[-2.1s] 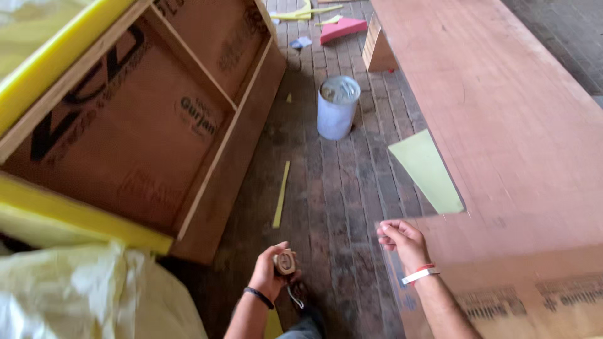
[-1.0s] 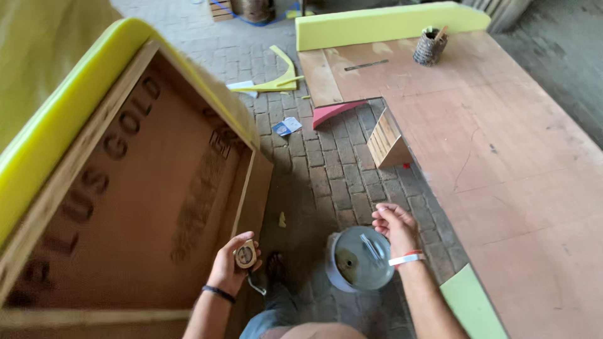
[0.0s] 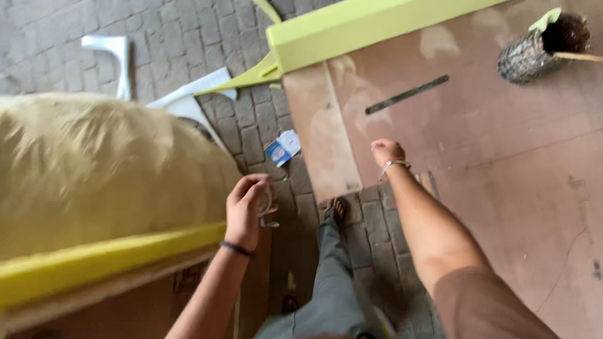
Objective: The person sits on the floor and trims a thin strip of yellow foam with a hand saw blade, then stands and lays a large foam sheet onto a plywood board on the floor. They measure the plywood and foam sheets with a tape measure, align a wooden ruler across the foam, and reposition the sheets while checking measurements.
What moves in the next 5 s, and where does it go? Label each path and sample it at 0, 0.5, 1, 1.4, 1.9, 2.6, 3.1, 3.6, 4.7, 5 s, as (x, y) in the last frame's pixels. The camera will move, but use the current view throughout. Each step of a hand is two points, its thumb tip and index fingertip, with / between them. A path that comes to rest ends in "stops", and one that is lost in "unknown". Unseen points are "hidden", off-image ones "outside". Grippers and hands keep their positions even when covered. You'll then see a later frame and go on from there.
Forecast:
tape measure: (264, 201) (260, 172) (278, 178) (306, 210) outside outside outside outside outside outside
metal saw blade: (407, 94) (408, 103) (400, 121) (445, 219) outside outside outside outside outside outside
left hand: (262, 182)/(266, 179) (258, 157)/(261, 153) (279, 161)/(283, 160) (316, 197)/(321, 192) outside outside outside outside outside outside
right hand: (373, 145)/(370, 143) (362, 126)/(373, 112) (370, 150)/(384, 140) (404, 250)/(402, 248) outside outside outside outside outside outside

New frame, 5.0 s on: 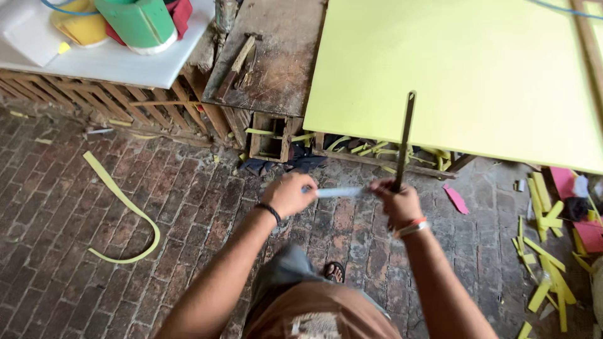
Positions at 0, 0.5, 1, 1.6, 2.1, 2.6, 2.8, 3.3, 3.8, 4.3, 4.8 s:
tape measure: (332, 192) (341, 126) (345, 115) (346, 119) (357, 119) (365, 120) (367, 120) (370, 121) (375, 125) (374, 127) (364, 133)
metal saw blade: (404, 149) (398, 101) (390, 93) (395, 98) (422, 98) (433, 99) (435, 100) (441, 102) (448, 101) (454, 159) (455, 153)
left hand: (317, 192)/(314, 189) (305, 117)/(306, 118) (307, 109)/(307, 110) (303, 113)/(304, 113) (300, 112)/(301, 112) (302, 112)/(304, 113) (303, 112)/(304, 114) (303, 113)/(304, 114) (302, 115)/(303, 115) stops
right hand: (378, 187)/(376, 186) (388, 133)/(391, 135) (390, 117)/(392, 120) (397, 120)/(400, 123) (421, 123)/(425, 124) (432, 122)/(435, 123) (435, 123)/(437, 124) (439, 126)/(442, 126) (446, 123)/(449, 123) (450, 177)/(454, 176) (457, 175)/(460, 171)

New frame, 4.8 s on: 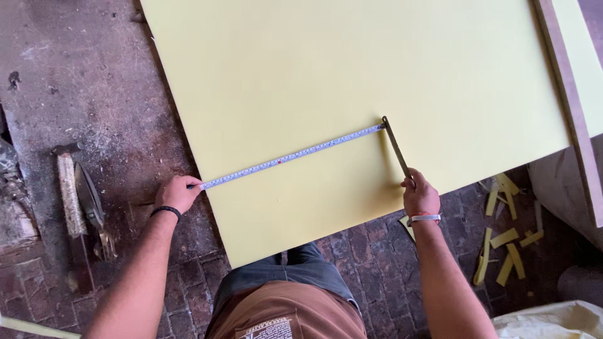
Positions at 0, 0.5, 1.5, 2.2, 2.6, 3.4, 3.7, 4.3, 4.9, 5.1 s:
tape measure: (287, 158) (288, 160) (265, 62) (260, 65) (258, 70) (251, 75) (257, 82) (422, 92) (430, 103) (430, 103)
metal saw blade: (398, 153) (399, 158) (347, 81) (357, 66) (363, 61) (372, 82) (453, 89) (519, 73) (424, 134) (385, 147)
long wooden ruler: (571, 104) (571, 104) (571, 104) (571, 104) (571, 104) (571, 104) (571, 104) outside outside (461, 8)
left hand: (200, 187)/(201, 185) (200, 188)/(201, 186) (171, 90)/(173, 90) (167, 92)/(170, 92) (168, 97)/(168, 95) (158, 99)/(160, 98) (202, 100)/(198, 99) (435, 100)/(428, 91) (367, 101)/(352, 87) (331, 110)/(319, 97)
right hand: (409, 183)/(409, 174) (411, 186)/(411, 177) (353, 108)/(355, 106) (364, 94)/(363, 88) (370, 91)/(370, 82) (385, 106)/(385, 98) (447, 119)/(453, 114) (516, 101)/(536, 92) (429, 162)/(442, 151) (393, 172)/(406, 162)

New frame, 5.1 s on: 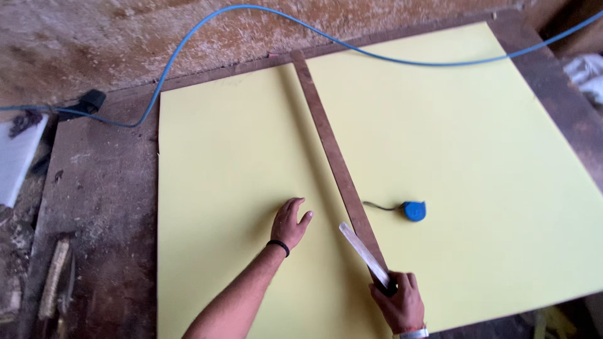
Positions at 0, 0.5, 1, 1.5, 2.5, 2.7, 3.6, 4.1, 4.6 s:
metal saw blade: (366, 256) (338, 254) (332, 263) (329, 263) (326, 291) (327, 290) (325, 286) (330, 291) (349, 246)
long wooden ruler: (337, 165) (318, 181) (318, 185) (317, 183) (322, 242) (323, 241) (313, 192) (318, 202) (320, 226)
left hand: (310, 213)/(302, 199) (328, 211)/(315, 186) (330, 209)/(311, 177) (326, 208)/(305, 178) (320, 210)/(301, 181) (320, 211)/(302, 182) (325, 210)/(304, 180) (327, 211)/(307, 180) (313, 205)/(303, 155)
right hand: (372, 287)/(388, 277) (337, 297)/(358, 274) (337, 303)/(353, 279) (333, 303)/(350, 276) (334, 331)/(349, 309) (335, 330)/(350, 308) (332, 326)/(350, 306) (344, 328)/(356, 307) (345, 286)/(345, 273)

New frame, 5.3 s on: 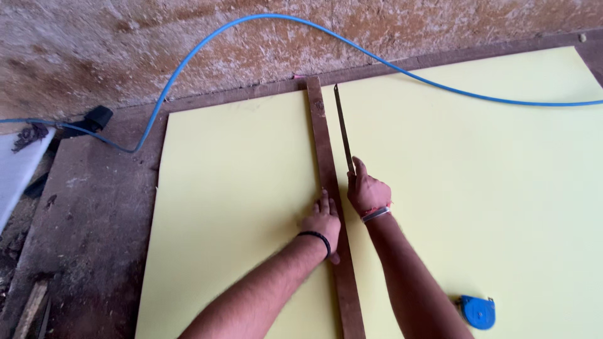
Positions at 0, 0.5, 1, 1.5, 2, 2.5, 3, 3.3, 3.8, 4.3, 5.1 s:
metal saw blade: (344, 132) (327, 121) (334, 176) (362, 323) outside outside outside outside outside (244, 337) outside
long wooden ruler: (334, 207) (331, 191) (332, 208) (347, 299) outside outside (345, 294) (351, 300) (288, 328) (218, 316) outside
large yellow foam sheet: (245, 207) (245, 207) (245, 207) (245, 207) (245, 207) (245, 207) (265, 214) (258, 217) (248, 223) (247, 210) (247, 210)
left hand: (334, 265)/(329, 196) (335, 266)/(330, 206) (332, 263)/(327, 202) (340, 305)/(335, 263) outside/(339, 328) outside outside outside outside outside outside
right hand: (351, 174)/(356, 160) (333, 152)/(331, 135) (343, 216)/(340, 193) outside outside outside outside outside outside outside outside

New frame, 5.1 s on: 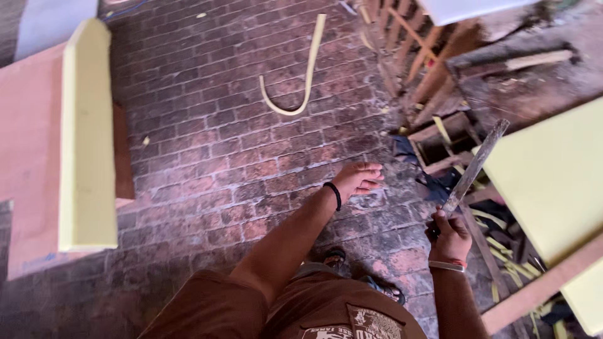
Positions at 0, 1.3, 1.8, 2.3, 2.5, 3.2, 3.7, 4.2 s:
metal saw blade: (474, 169) (402, 180) (378, 94) (336, 7) outside outside outside outside
left hand: (377, 172)/(380, 167) (285, 185)/(289, 179) (283, 122)/(288, 118) (305, 48)/(320, 51) (306, 20)/(318, 23) outside outside/(243, 5) (228, 3)/(234, 19)
right hand: (441, 212)/(439, 210) (390, 218)/(395, 231) (366, 131)/(363, 148) (319, 48)/(308, 49) (314, 12)/(306, 18) outside (241, 2)/(233, 4) (223, 13)/(221, 12)

